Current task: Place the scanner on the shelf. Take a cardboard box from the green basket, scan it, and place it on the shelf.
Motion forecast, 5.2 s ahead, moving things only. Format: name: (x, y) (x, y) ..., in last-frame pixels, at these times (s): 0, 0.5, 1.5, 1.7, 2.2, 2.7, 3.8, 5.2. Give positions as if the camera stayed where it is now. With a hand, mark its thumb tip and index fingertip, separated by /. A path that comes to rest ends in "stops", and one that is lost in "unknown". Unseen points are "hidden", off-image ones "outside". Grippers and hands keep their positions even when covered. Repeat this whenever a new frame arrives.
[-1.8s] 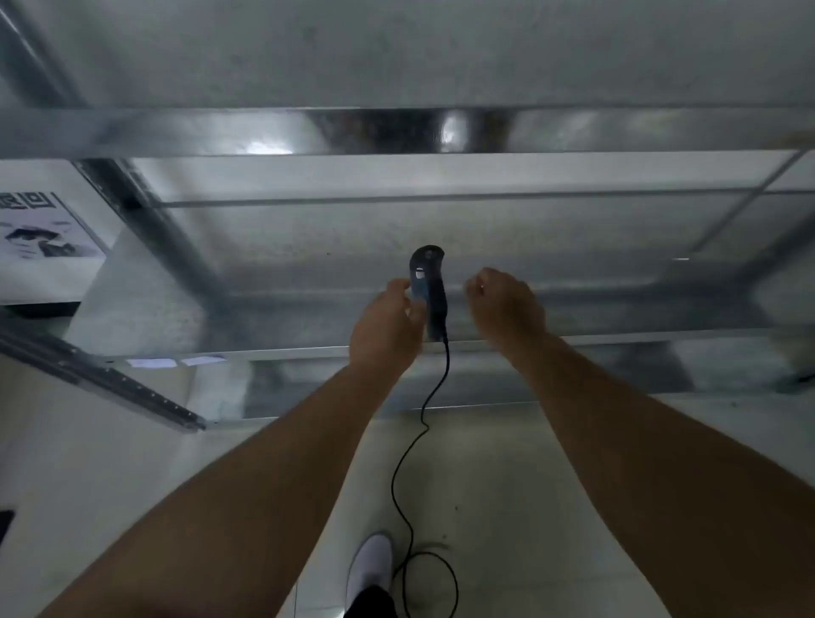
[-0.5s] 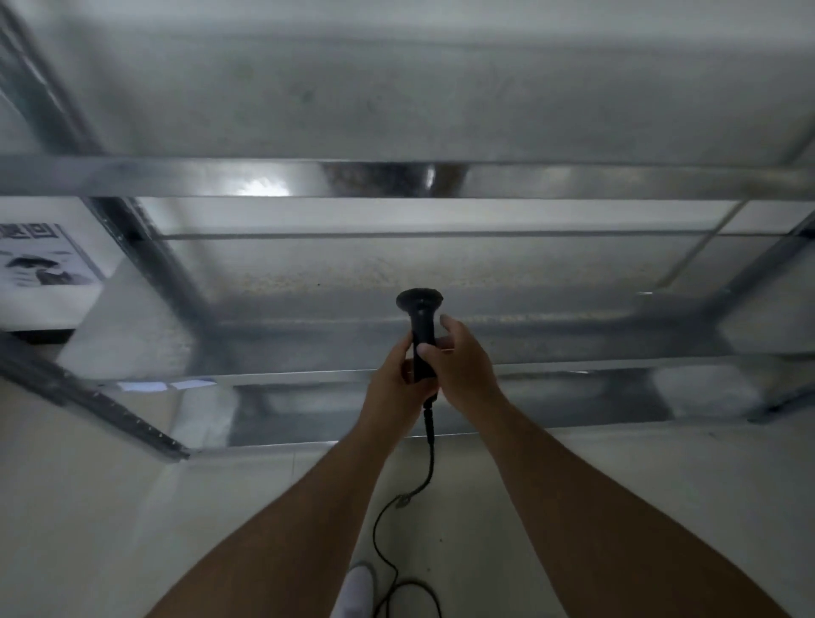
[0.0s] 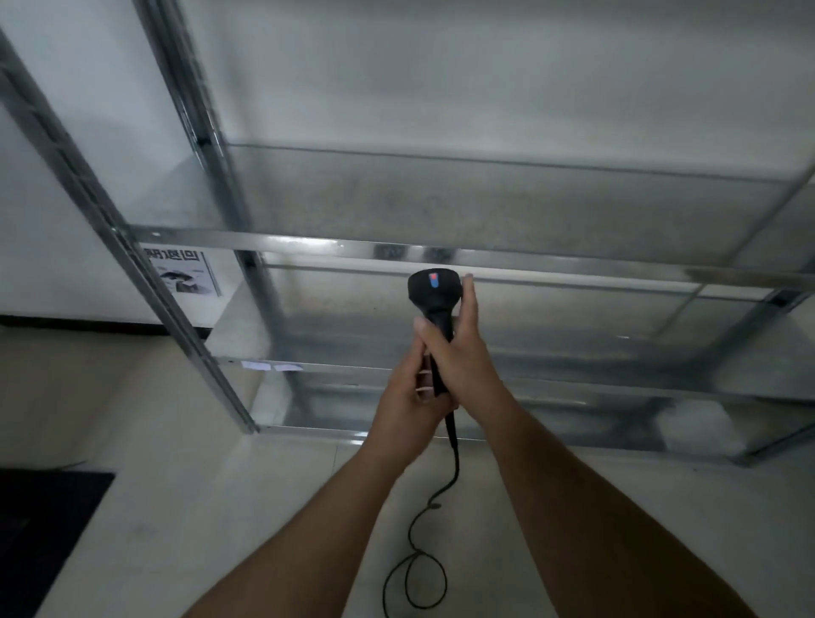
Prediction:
black corded barcode scanner: (437, 312) (217, 236) outside outside outside hidden hidden hidden
left hand: (455, 388)/(447, 329) (180, 331)/(176, 267) outside outside unknown
right hand: (418, 317)/(468, 270) (159, 252)/(250, 156) outside outside unknown

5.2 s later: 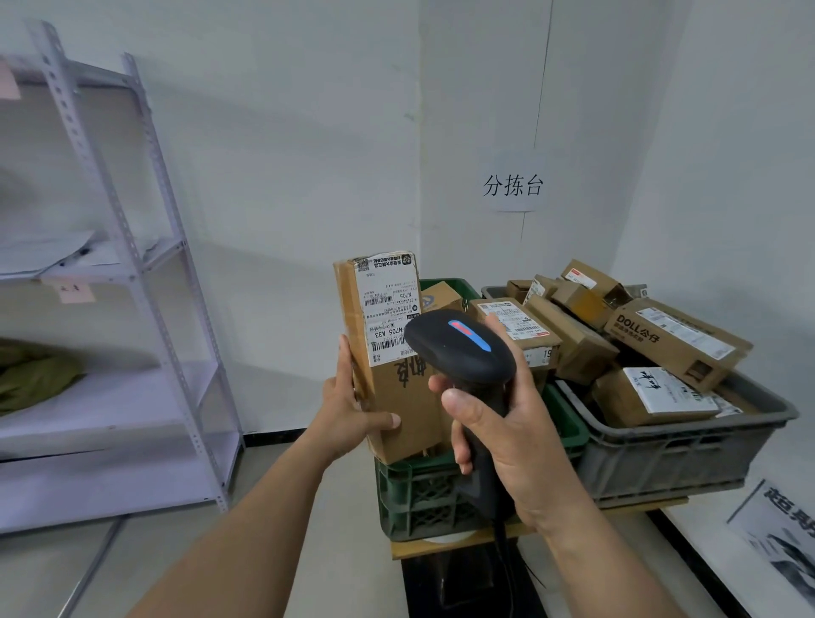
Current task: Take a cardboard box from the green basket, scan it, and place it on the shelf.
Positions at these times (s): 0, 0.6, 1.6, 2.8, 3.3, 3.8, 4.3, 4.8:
black corded barcode scanner: (469, 367) (633, 349) hidden hidden hidden hidden outside (696, 391)
long cardboard box: (388, 354) (520, 309) hidden hidden hidden hidden hidden hidden
left hand: (405, 418)/(341, 328) (513, 328)/(493, 289) unknown
right hand: (438, 401)/(480, 310) (575, 391)/(598, 390) unknown

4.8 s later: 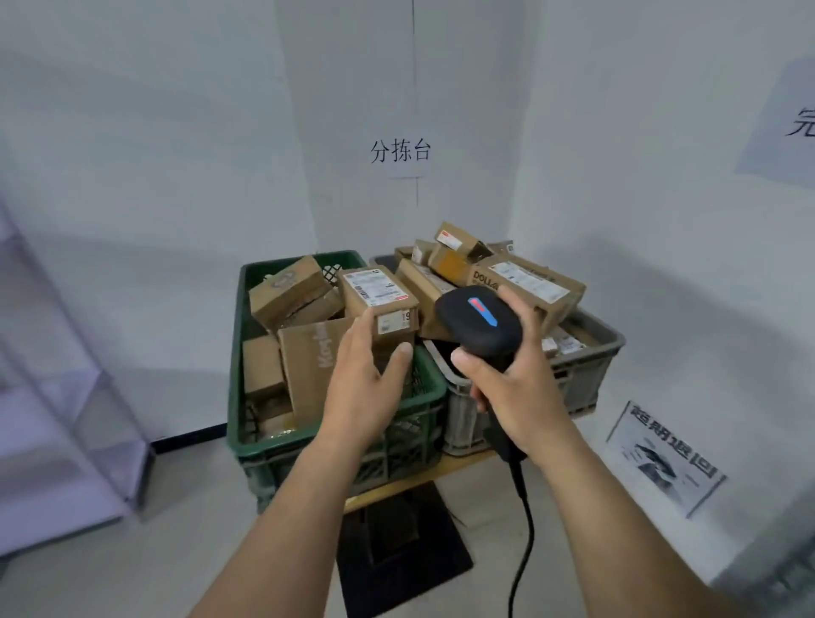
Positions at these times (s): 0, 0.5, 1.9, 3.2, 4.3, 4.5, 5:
black corded barcode scanner: (483, 334) (395, 304) (437, 271) (417, 312) (422, 306) (425, 302) (479, 249)
small cardboard box labeled 19: (378, 302) (378, 302) (371, 244) (346, 241) (367, 277) (368, 274) (436, 224)
left hand: (405, 340)/(372, 297) (311, 321)/(281, 293) (384, 305)/(344, 245) (348, 298)/(308, 236) (324, 268)/(331, 250) (324, 265)/(330, 246) (396, 238)/(398, 222)
right hand: (453, 355)/(492, 286) (373, 317)/(406, 273) (414, 288)/(451, 226) (390, 336)/(423, 268) (402, 334)/(424, 264) (400, 331)/(433, 258) (444, 279)/(514, 208)

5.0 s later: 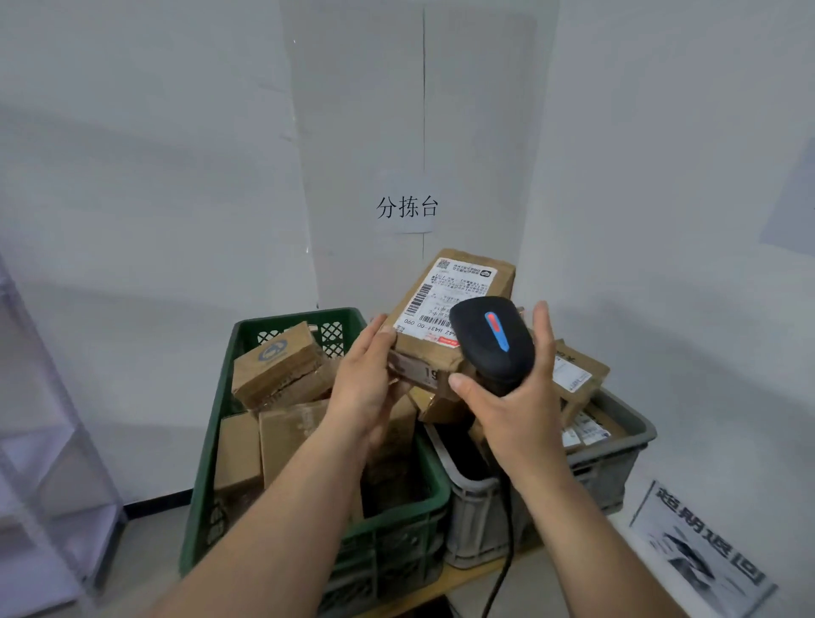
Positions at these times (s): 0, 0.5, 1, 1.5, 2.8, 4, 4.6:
black corded barcode scanner: (493, 347) (626, 344) outside hidden hidden hidden outside
small cardboard box labeled 19: (442, 312) (544, 324) (804, 372) hidden hidden hidden hidden
left hand: (395, 326)/(398, 306) (526, 376)/(518, 319) (720, 441)/(704, 330) unknown
right hand: (450, 380)/(533, 299) (572, 375)/(670, 283) outside unknown

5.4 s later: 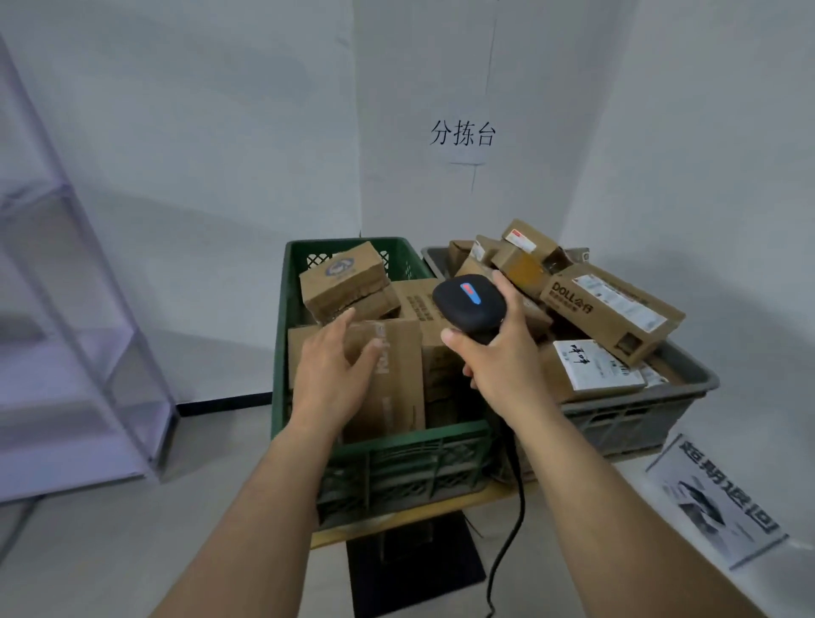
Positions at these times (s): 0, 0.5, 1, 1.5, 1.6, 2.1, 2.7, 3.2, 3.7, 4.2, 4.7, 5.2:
black corded barcode scanner: (472, 311) (418, 312) (452, 296) (455, 427) (453, 432) (447, 435) (427, 478) (442, 521) (518, 572) (531, 603) (548, 563) (620, 434)
wide cardboard box with printed tape: (388, 378) (381, 377) (366, 355) (352, 451) (351, 444) (343, 425) (323, 334) (318, 335) (339, 326) (354, 348) (367, 348) (411, 300)
left hand: (379, 336)/(350, 301) (352, 326)/(352, 331) (307, 304)/(306, 299) (293, 429)/(294, 427) (306, 451)/(292, 431) (355, 498)/(314, 425) (335, 424)/(265, 321) (334, 428)/(259, 323) (282, 396)/(265, 291) (284, 358)/(308, 281) (296, 361)/(321, 286) (364, 317)/(367, 285)
right hand: (441, 331)/(489, 266) (401, 327)/(432, 279) (424, 309)/(473, 265) (420, 440)/(471, 385) (420, 447)/(474, 392) (419, 463)/(463, 395) (373, 537)/(442, 378) (376, 584)/(459, 409) outside/(522, 451) outside/(541, 487) outside/(562, 456) (542, 487)/(663, 323)

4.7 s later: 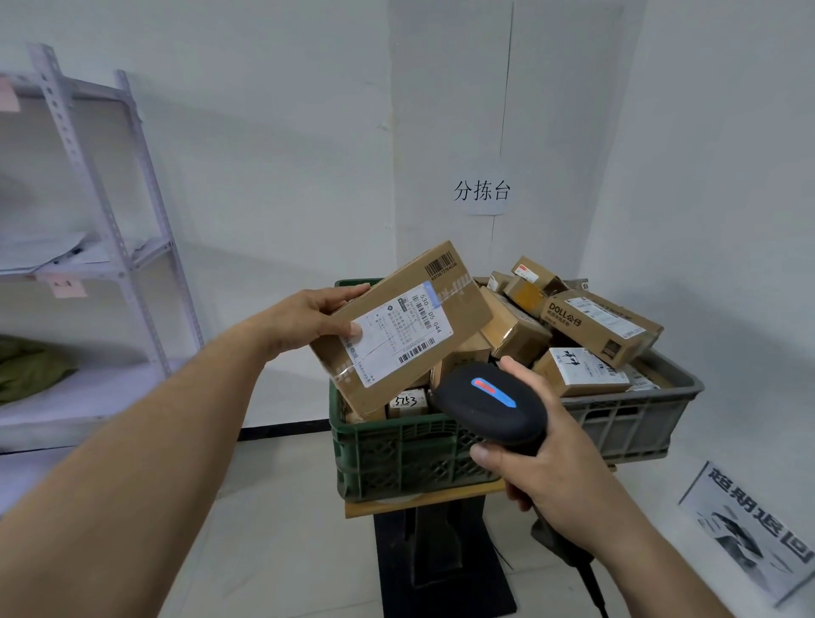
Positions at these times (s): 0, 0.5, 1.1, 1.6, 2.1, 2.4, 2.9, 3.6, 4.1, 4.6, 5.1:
black corded barcode scanner: (495, 410) (541, 354) (705, 336) outside hidden hidden hidden hidden hidden hidden outside
wide cardboard box with printed tape: (401, 327) (429, 296) (580, 313) outside hidden hidden hidden hidden hidden hidden hidden
left hand: (358, 332)/(373, 289) (400, 304)/(401, 288) (586, 372)/(537, 283) outside/(796, 273) unknown
right hand: (467, 449)/(499, 352) (499, 385)/(563, 293) (624, 366)/(739, 272) unknown

